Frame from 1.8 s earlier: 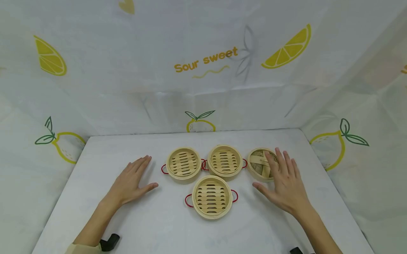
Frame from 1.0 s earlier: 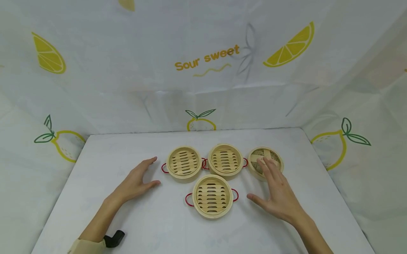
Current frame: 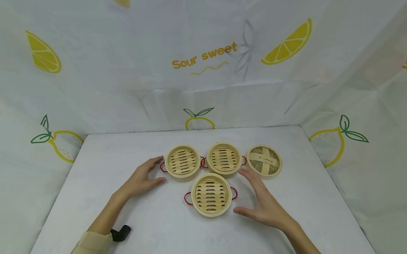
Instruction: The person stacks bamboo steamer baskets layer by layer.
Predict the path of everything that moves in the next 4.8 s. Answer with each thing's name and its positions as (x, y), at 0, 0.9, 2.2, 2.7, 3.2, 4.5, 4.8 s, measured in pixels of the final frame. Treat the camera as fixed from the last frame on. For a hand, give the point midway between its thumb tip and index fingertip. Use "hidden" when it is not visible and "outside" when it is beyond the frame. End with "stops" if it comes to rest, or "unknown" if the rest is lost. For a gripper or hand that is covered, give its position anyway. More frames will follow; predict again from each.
right hand: (241, 190) (226, 197) (218, 197) unknown

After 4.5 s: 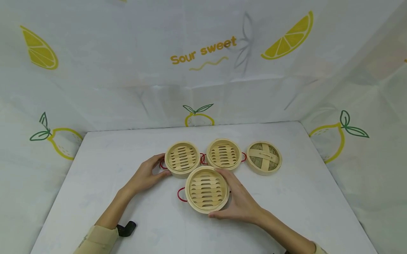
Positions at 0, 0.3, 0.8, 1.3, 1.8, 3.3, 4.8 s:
bamboo steamer basket with red handles: (207, 190) (206, 187) (203, 183) (200, 180) (197, 176) (186, 169) (182, 160)
right hand: (215, 192) (214, 191) (212, 186) (207, 183) (204, 179) (194, 171) (189, 162)

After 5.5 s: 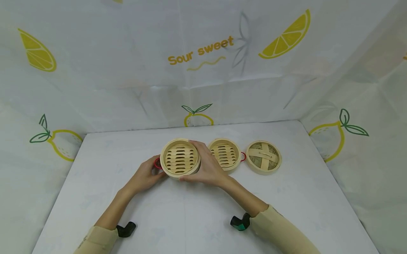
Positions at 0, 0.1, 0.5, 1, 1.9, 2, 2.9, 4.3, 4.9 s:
right hand: (188, 159) (188, 159) (188, 157) (188, 156) (188, 155) (188, 155) (187, 154) (193, 154) (202, 157)

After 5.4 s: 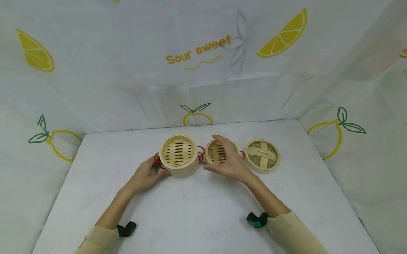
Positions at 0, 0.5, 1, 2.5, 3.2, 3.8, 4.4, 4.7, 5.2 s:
right hand: (213, 152) (220, 150) (225, 151) (227, 155) (226, 154) (225, 153) (226, 153) (227, 153) (231, 152)

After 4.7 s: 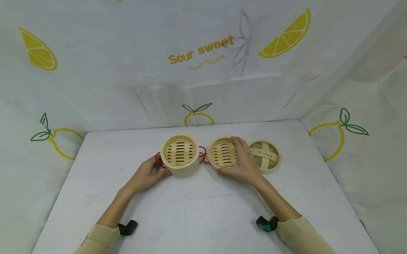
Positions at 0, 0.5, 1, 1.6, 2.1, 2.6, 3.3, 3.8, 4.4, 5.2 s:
bamboo steamer basket with red handles: (225, 153) (228, 153) (230, 151) (231, 148) (230, 147) (229, 146) (226, 142) (221, 142) (214, 141) (204, 141)
right hand: (229, 153) (233, 152) (235, 150) (236, 148) unknown

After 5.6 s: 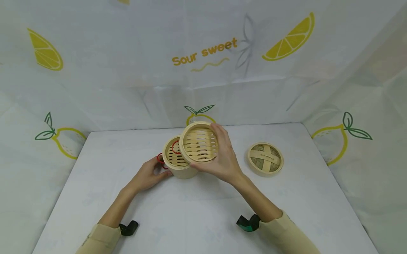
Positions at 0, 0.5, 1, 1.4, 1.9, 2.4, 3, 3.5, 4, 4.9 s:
bamboo steamer basket with red handles: (200, 143) (194, 144) (188, 144) (186, 145) (183, 146) (181, 146) stops
right hand: (205, 144) (199, 145) (193, 145) unknown

